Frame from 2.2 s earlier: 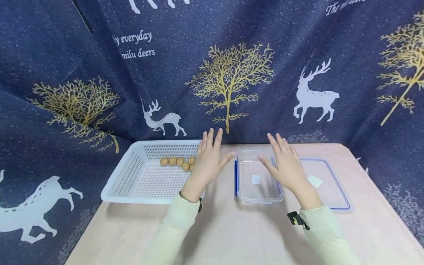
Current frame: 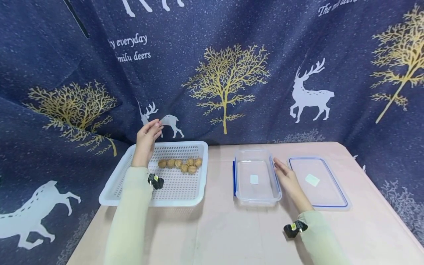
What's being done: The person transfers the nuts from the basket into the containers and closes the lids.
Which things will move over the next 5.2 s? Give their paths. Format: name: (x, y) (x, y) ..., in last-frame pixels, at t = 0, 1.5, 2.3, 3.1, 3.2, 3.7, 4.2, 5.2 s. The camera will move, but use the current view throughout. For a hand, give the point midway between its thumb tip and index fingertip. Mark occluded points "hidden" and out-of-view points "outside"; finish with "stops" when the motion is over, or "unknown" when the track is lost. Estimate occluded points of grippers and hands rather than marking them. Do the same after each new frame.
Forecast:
brown walnut: (162, 163) (162, 163) (162, 163) (161, 158) (161, 157) (161, 154) (169, 147) (201, 136)
left hand: (156, 122) (157, 155) (162, 162) (161, 158) (161, 156) (159, 153) (167, 145) (199, 134)

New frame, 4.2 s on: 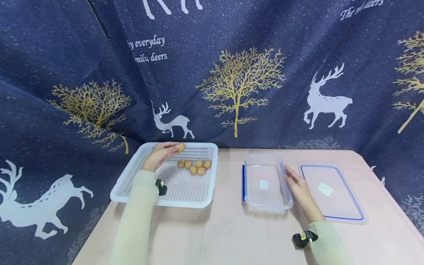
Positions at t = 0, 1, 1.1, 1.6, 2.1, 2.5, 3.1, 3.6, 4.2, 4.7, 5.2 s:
brown walnut: (181, 147) (214, 138) (219, 138) (247, 145) (266, 161) (275, 176) (280, 191) (283, 198) (283, 201) (280, 204) (280, 204)
left hand: (178, 146) (211, 136) (215, 136) (244, 144) (262, 159) (274, 174) (280, 189) (281, 196) (282, 200) (279, 194) (278, 180)

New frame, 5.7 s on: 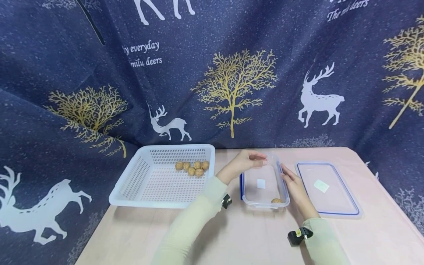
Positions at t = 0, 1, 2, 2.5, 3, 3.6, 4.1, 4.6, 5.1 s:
left hand: (266, 160) (211, 133) (179, 150) (176, 158) (176, 162) (177, 166) (177, 165) (176, 162) (177, 158)

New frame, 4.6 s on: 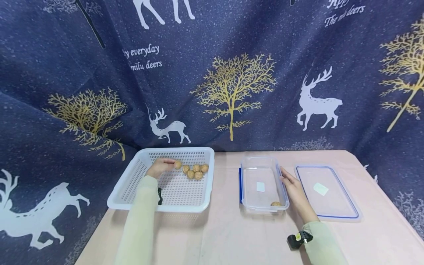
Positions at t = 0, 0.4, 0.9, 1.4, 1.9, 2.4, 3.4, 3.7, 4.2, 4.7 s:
brown walnut: (178, 164) (179, 161) (182, 157) (191, 153) (201, 149) (215, 148) (253, 157) (261, 165) (269, 177) (274, 186)
left hand: (175, 165) (176, 161) (180, 157) (188, 152) (198, 148) (212, 147) (250, 157) (257, 165) (267, 177) (273, 186)

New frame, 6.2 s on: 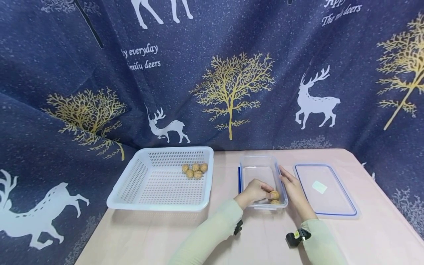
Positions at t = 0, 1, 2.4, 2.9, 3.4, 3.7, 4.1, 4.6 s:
left hand: (274, 195) (269, 183) (210, 140) (196, 146) (186, 155) (184, 159) (183, 165) (183, 169)

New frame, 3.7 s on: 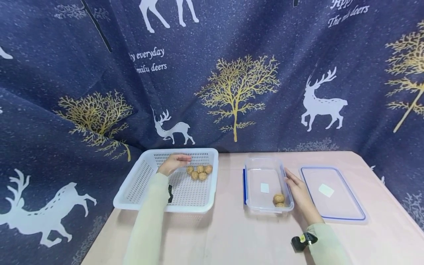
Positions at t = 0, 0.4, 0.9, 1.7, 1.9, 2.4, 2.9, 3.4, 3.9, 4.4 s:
brown walnut: (189, 170) (189, 170) (189, 170) (190, 170) (190, 170) (189, 167) (189, 163) (192, 156) (198, 149) (216, 145)
left hand: (189, 161) (188, 166) (187, 170) (188, 171) (188, 170) (187, 167) (187, 162) (190, 156) (195, 149) (213, 144)

